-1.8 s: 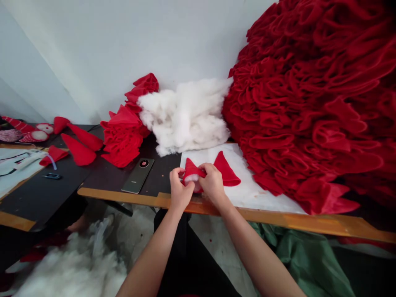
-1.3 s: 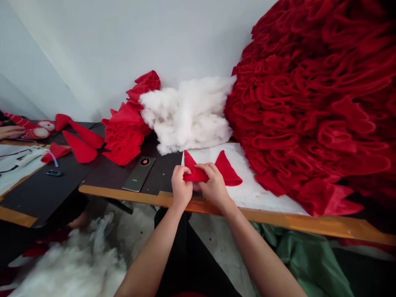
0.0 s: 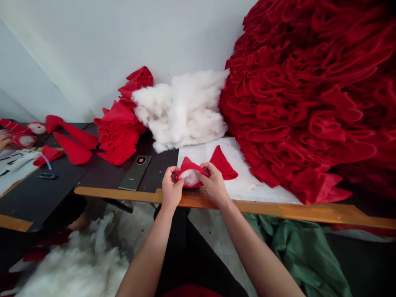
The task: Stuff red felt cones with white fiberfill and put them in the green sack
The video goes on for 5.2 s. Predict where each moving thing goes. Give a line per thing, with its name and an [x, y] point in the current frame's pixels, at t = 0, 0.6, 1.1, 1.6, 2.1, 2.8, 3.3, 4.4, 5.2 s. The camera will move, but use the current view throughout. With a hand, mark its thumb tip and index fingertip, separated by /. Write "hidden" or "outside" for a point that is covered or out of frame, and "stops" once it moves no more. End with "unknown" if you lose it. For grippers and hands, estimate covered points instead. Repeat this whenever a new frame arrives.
red felt cone: [190, 172] [180, 163] [190, 159] [187, 160] [199, 158] [170, 163] [178, 167] [180, 168] [171, 167]
left hand: [184, 176]/[179, 172] [167, 164]/[173, 160] [178, 165]/[183, 158] [181, 169]/[186, 162] [168, 162]/[180, 161] [169, 160]/[170, 156] [176, 163]/[178, 162] [180, 164]/[183, 162] [165, 158]/[174, 157]
right hand: [199, 173]/[200, 170] [190, 182]/[193, 172] [181, 162]/[188, 151] [186, 169]/[189, 150] [206, 165]/[190, 160] [182, 181]/[181, 158] [192, 168]/[192, 162] [191, 167]/[192, 163] [190, 163]/[190, 158]

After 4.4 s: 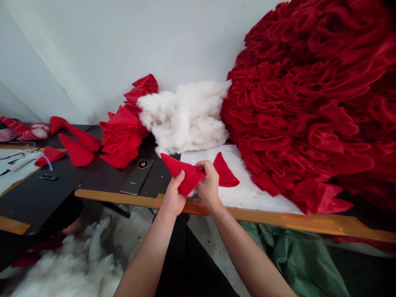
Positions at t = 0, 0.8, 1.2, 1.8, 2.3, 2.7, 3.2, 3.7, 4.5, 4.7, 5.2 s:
red felt cone: [184, 173] [175, 172] [169, 165] [159, 146] [165, 145] [165, 142] [168, 148] [172, 152] [189, 155] [183, 156] [186, 154]
small white fiberfill tuft: hidden hidden hidden hidden [170, 146] [173, 151] [174, 155] [179, 163] [184, 161] hidden hidden
left hand: [184, 169]/[186, 167] [169, 163]/[177, 162] [164, 157]/[171, 156] [150, 140]/[159, 137] [153, 140]/[167, 138] [173, 146]/[169, 141] [177, 152]/[172, 148] [183, 159]/[172, 148] [181, 162]/[174, 152] [179, 162]/[173, 155] [183, 167]/[177, 159]
right hand: [195, 172]/[196, 169] [194, 169]/[194, 163] [189, 170]/[181, 164] [183, 146]/[180, 136] [174, 151]/[169, 148] [176, 154]/[172, 149] [177, 159]/[172, 163] [185, 162]/[185, 161] [197, 154]/[198, 152] [191, 157]/[193, 155] [197, 164]/[196, 161]

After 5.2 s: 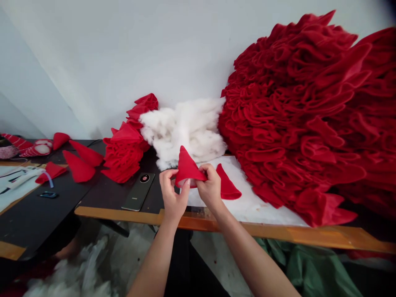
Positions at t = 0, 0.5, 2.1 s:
red felt cone: [187, 168] [189, 172] [186, 177]
left hand: [185, 182]/[180, 173] [189, 187]/[181, 179] [195, 188]/[187, 179]
right hand: [198, 178]/[198, 175] [200, 182]/[201, 176] [198, 180]/[189, 179]

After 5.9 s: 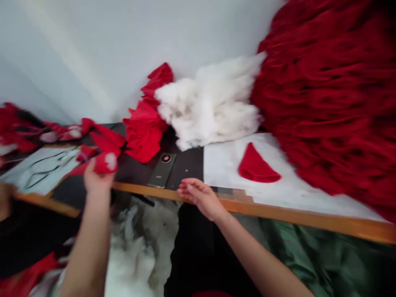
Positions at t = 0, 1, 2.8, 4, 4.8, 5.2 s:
red felt cone: [99, 164] outside hidden hidden hidden hidden
red felt cone: [256, 166] [256, 166] [256, 166] [199, 169] stops
small white fiberfill tuft: hidden hidden hidden hidden [217, 132] [244, 170]
left hand: [98, 154]/[103, 153] [384, 274]/[343, 238] [336, 250]/[338, 247] [194, 165]/[193, 160] [215, 127]/[217, 131] [200, 160]/[204, 139]
right hand: [187, 186]/[184, 183] outside outside [209, 150]/[205, 140] [218, 130]/[218, 131] [245, 170]/[239, 165]

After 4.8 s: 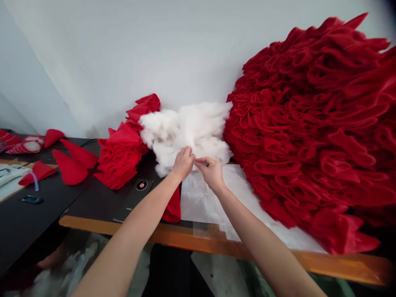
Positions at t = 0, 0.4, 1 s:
red felt cone: [173, 206] [173, 206] [186, 206]
small white fiberfill tuft: [194, 163] [217, 206] [192, 215]
left hand: [193, 158]/[195, 162] [176, 192]/[181, 170] [183, 208]/[191, 204]
right hand: [195, 162]/[195, 162] [217, 207]/[212, 200] [196, 221]/[190, 217]

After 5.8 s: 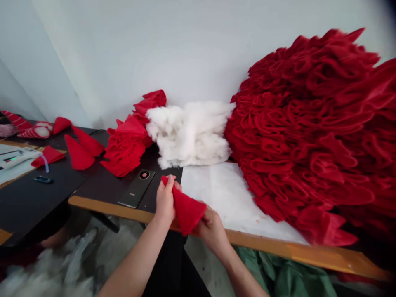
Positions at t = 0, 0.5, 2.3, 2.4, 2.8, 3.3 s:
red felt cone: [186, 208] [178, 189] [184, 193] stops
handful of white fiberfill: hidden hidden [198, 157] [203, 165] [227, 176] [213, 191]
left hand: [172, 173]/[171, 178] [169, 173]/[163, 168] unknown
right hand: [195, 216]/[190, 214] [178, 150]/[178, 137] [200, 158]/[198, 156] [206, 164]/[205, 161] [227, 178]/[223, 175] [221, 197]/[222, 184]

